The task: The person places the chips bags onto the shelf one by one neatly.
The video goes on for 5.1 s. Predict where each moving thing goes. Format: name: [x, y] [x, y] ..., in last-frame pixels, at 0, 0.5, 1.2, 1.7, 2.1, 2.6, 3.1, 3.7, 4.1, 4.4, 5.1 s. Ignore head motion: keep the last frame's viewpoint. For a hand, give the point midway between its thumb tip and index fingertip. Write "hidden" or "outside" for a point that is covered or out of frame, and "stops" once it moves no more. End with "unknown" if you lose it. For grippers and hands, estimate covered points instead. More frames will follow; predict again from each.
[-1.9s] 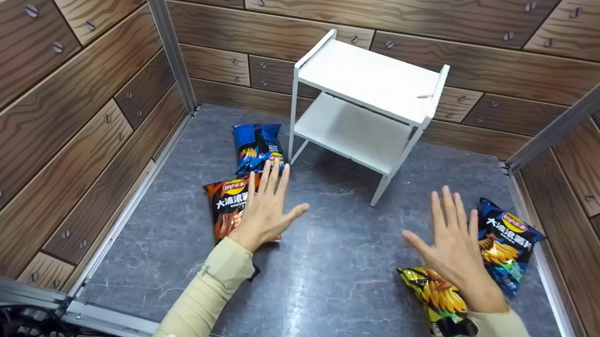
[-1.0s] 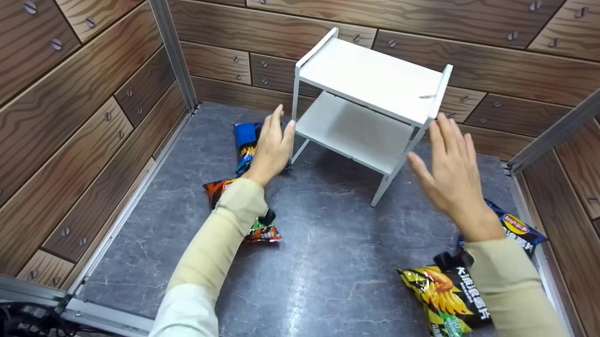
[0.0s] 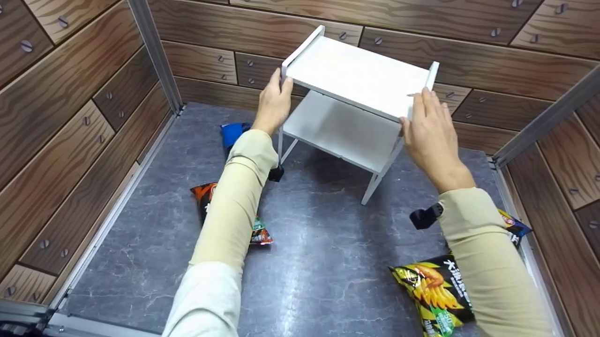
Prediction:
white two-tier shelf: [351, 104] [352, 105] [358, 113] [361, 121] [364, 128] [367, 135] [370, 140] stops
left hand: [293, 81] [295, 90] [302, 108] [305, 119] [308, 127] [309, 137] [311, 146] [311, 136] [326, 120] [341, 124] unknown
right hand: [415, 112] [421, 115] [436, 118] [445, 125] [451, 133] [457, 140] [463, 145] [463, 144] [463, 144] [462, 144] [470, 168]

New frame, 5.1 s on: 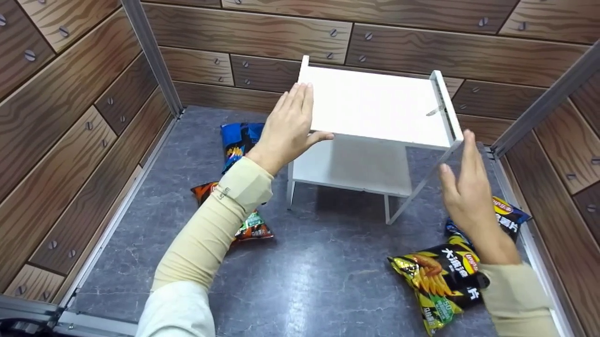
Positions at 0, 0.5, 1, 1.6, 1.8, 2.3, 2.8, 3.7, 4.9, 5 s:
yellow and black chips bag: [442, 280] [442, 280] [442, 280] [445, 279] [444, 278] [448, 277] [450, 273] [435, 248] [491, 185] [494, 179]
right hand: [459, 154] [457, 205] [447, 249] [429, 276] [430, 277] [440, 278] [448, 279] [446, 263] [511, 208] [516, 201]

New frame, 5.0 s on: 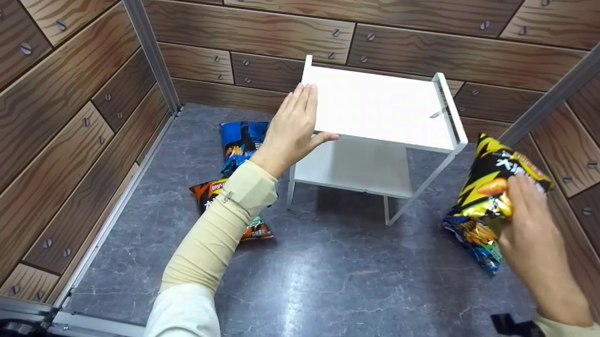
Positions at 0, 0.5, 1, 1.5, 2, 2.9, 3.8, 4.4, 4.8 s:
yellow and black chips bag: [498, 182] [520, 153] [513, 123] [466, 102] [407, 99] [348, 96] stops
right hand: [517, 204] [534, 175] [524, 143] [473, 121] [421, 108] [357, 107] [344, 115] stops

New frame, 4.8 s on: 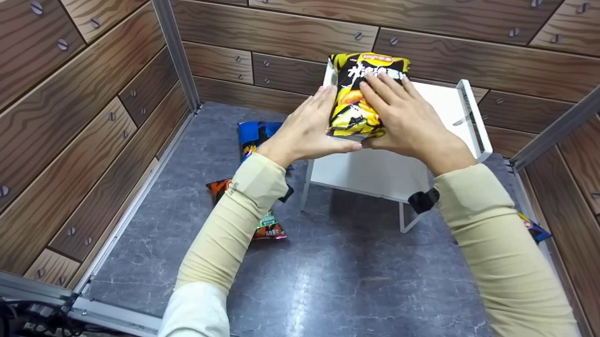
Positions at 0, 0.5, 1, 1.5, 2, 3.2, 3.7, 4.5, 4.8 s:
blue and black chips bag with large white lettering: [532, 230] [532, 230] [532, 230] [532, 230] [532, 230] [504, 231] [500, 233] [496, 239] [495, 240]
right hand: [368, 123] [370, 122] [394, 116] [472, 121] [513, 158] [488, 239] [481, 248] [475, 254] [480, 250]

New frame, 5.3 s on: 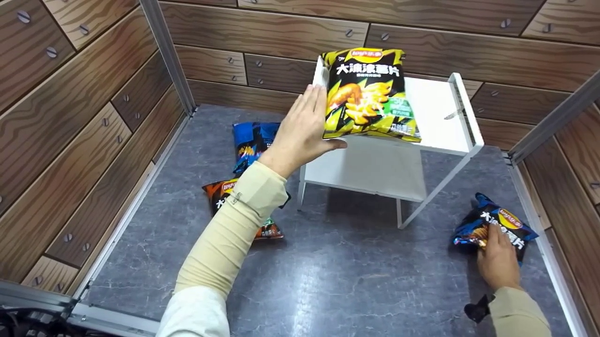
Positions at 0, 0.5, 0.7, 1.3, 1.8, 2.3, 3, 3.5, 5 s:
blue and black chips bag with large white lettering: [494, 228] [486, 217] [484, 213] [494, 188] [510, 159] [527, 131] [506, 85] [449, 82] [437, 103]
right hand: [489, 239] [494, 229] [493, 226] [507, 202] [525, 175] [546, 150] [532, 104] [484, 98] [448, 124]

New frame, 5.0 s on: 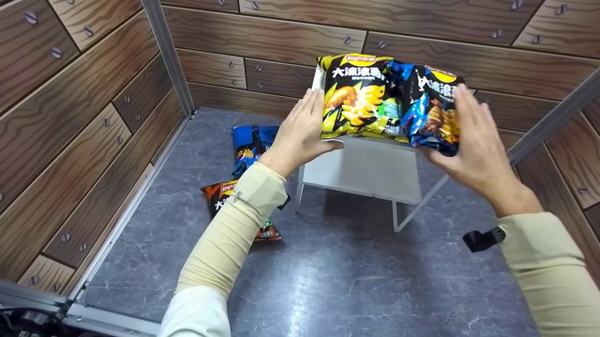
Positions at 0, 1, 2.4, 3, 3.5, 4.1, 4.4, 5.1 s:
left hand: [341, 125] [340, 123] [299, 154] [275, 188] [272, 213] [270, 229] [264, 224] [254, 221]
right hand: [443, 128] [447, 140] stops

